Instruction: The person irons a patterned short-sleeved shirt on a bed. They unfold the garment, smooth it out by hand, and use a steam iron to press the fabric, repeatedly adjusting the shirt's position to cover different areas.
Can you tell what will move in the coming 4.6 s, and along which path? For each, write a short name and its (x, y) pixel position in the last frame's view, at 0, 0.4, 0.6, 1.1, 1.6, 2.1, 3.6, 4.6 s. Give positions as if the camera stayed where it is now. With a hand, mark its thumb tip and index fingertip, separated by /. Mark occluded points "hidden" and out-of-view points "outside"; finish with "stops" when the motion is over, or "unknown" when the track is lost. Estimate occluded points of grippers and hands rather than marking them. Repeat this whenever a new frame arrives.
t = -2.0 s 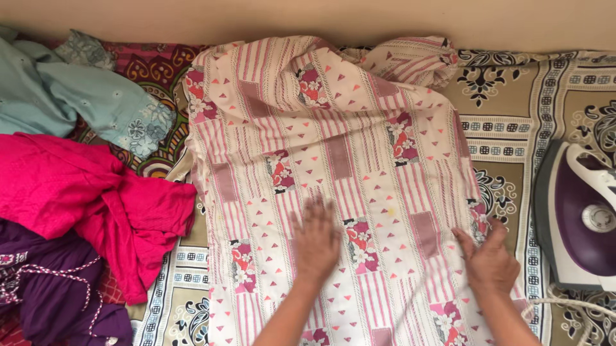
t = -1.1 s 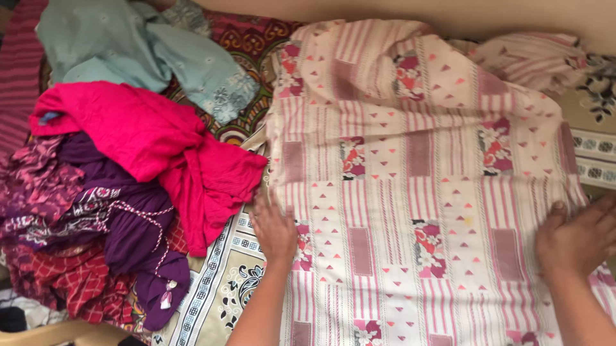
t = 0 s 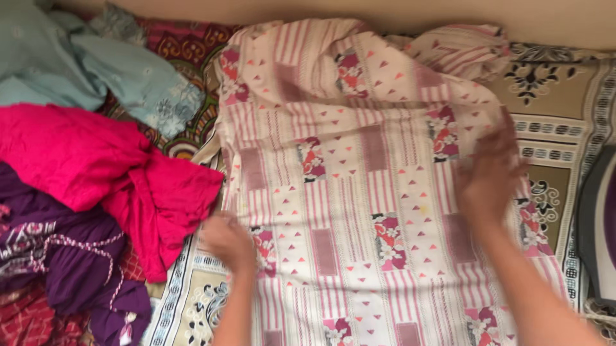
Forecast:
pink and white patterned shirt: (377, 187) (378, 190) (377, 196) (380, 204) (378, 205) (374, 208) (379, 207) (385, 204)
left hand: (244, 221)/(241, 223) (290, 231)/(273, 208) (302, 237)/(293, 218) (289, 290)/(258, 277) (248, 296)/(230, 301) (247, 298)/(241, 298) (338, 210)/(333, 179) (308, 254)/(295, 233)
right hand: (453, 170)/(477, 143) (476, 244)/(502, 216) (475, 244)/(494, 223) (462, 275)/(489, 244) outside/(303, 333) (375, 234)/(382, 201) outside (447, 244)/(452, 230)

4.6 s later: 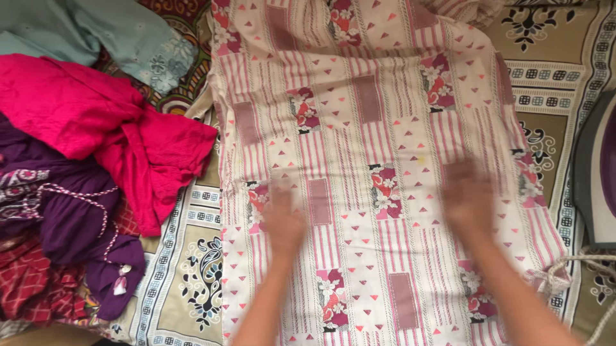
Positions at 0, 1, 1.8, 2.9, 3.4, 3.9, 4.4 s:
purple and white steam iron: (600, 173) (600, 173) (600, 173) (600, 173) (600, 173) (600, 173) outside
left hand: (300, 207)/(288, 187) (331, 203)/(308, 173) (244, 146)/(225, 136) (281, 208)/(268, 190) (329, 204)/(322, 186) (353, 177)/(344, 150) (374, 183)/(371, 161)
right hand: (439, 192)/(444, 178) (351, 208)/(346, 177) (285, 238)/(269, 210) (340, 239)/(329, 211) (405, 186)/(407, 168) (431, 153)/(439, 126) (614, 145)/outside

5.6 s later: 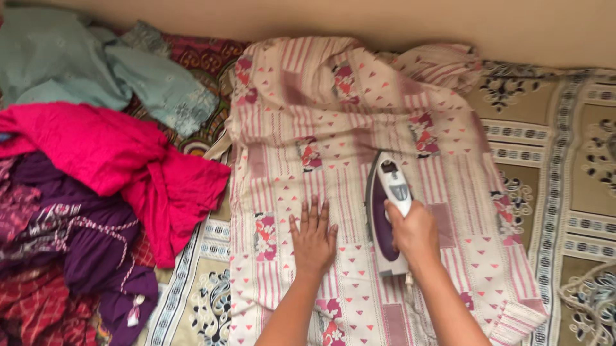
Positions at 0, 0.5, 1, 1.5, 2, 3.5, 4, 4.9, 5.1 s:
purple and white steam iron: (389, 211) (420, 210) (465, 224) (495, 222) (513, 231) (499, 214) (497, 220) (488, 188) (489, 194)
left hand: (334, 226)/(324, 200) (382, 200)/(376, 173) (387, 196)/(380, 170) (437, 195)/(436, 168) (451, 170)/(460, 144) (467, 89)/(473, 86) (464, 96)/(468, 102) (446, 76)/(455, 67) (456, 65)/(461, 61)
right hand: (388, 208)/(399, 226) (422, 209)/(435, 222) (467, 210)/(476, 226) (495, 207)/(502, 219) (517, 226)/(525, 244) (504, 208)/(513, 218) (504, 215)/(512, 225) (491, 184)/(498, 191) (491, 186)/(498, 194)

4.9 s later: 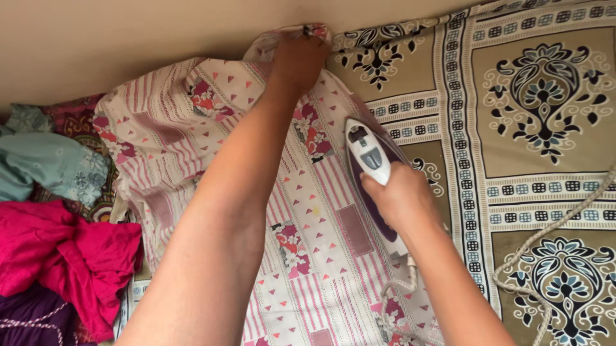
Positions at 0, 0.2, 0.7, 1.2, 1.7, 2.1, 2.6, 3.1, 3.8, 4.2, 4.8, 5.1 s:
pink and white patterned shirt: (274, 200) (273, 200) (267, 204) (265, 209) (265, 209) (265, 209) (250, 208) (236, 209) (223, 214) (231, 214) (239, 212) (231, 214)
purple and white steam iron: (377, 181) (378, 188) (360, 149) (366, 157) (352, 230) (246, 268) (177, 269) (142, 273) (136, 269) (160, 292) (124, 288) (132, 293)
left hand: (313, 63)/(320, 50) (317, 48)/(322, 41) (309, 181)/(303, 158) (308, 194)/(290, 164) (254, 204)/(237, 179) (186, 233)/(160, 220) (151, 249)/(143, 250) (144, 265)/(142, 268) (146, 288)/(143, 292) (152, 292)/(150, 296) (152, 293)/(150, 297) (145, 300)/(148, 305)
right hand: (366, 181)/(385, 183) (364, 185)/(383, 187) (346, 129)/(362, 147) (361, 145)/(377, 167) (339, 233)/(361, 240) (230, 268)/(262, 258) (162, 268)/(185, 275) (129, 270)/(152, 280) (124, 268)/(150, 272) (147, 285)/(167, 293) (109, 280)/(128, 292) (116, 286)/(137, 296)

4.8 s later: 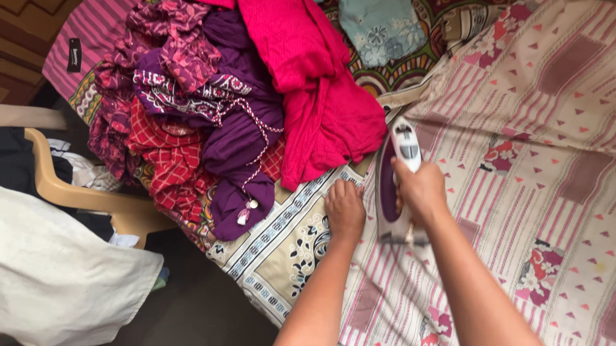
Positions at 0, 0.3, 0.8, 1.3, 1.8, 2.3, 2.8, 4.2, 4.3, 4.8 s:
pink and white patterned shirt: (529, 202) (523, 197) (513, 203) (510, 201) (513, 201) (541, 200) (547, 220) stops
purple and white steam iron: (402, 180) (399, 188) (390, 202) (374, 200) (368, 207) (416, 210) (434, 159) (522, 245) (539, 262) outside
left hand: (360, 188)/(353, 189) (359, 190)/(351, 194) (359, 222)/(349, 225) (350, 226)/(344, 233) (335, 230)/(332, 243) (337, 218)/(335, 227) (387, 186)/(395, 160) (416, 185)/(411, 155) stops
right hand: (394, 161)/(400, 186) (389, 170)/(398, 193) (380, 182)/(391, 207) (367, 185)/(377, 208) (358, 195)/(365, 219) (411, 200)/(413, 221) (426, 146)/(430, 170) (526, 239)/(530, 263) (547, 250)/(556, 272) outside

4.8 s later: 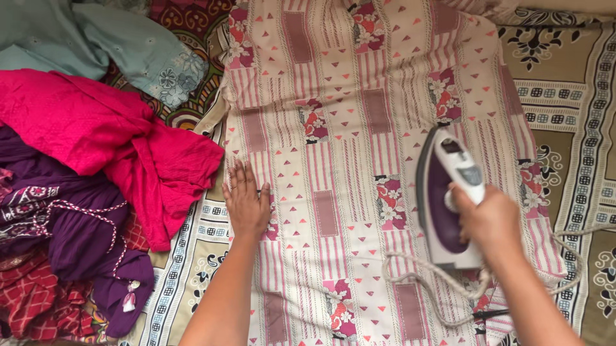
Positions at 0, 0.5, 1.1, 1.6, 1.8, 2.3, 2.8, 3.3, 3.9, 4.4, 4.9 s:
purple and white steam iron: (450, 198) (569, 214) (365, 208) (316, 252) (304, 294) (363, 317) (337, 266) (379, 295) (381, 269) (402, 278) (439, 274)
left hand: (265, 184)/(244, 161) (264, 182)/(243, 160) (259, 193)/(265, 168) (266, 187)/(284, 159) (267, 184)/(284, 157) (263, 208)/(269, 190) (294, 242)/(275, 219) (301, 243)/(278, 224) (326, 246)/(302, 226) stops
right hand: (450, 186)/(463, 200) (564, 192)/(564, 195) (355, 219)/(375, 201) (297, 273)/(315, 251) (279, 328)/(300, 302) (362, 320)/(377, 309) (323, 255)/(329, 266) (365, 278)/(369, 291) (371, 252)/(375, 270) (393, 262)/(395, 277) (437, 259)/(441, 273)

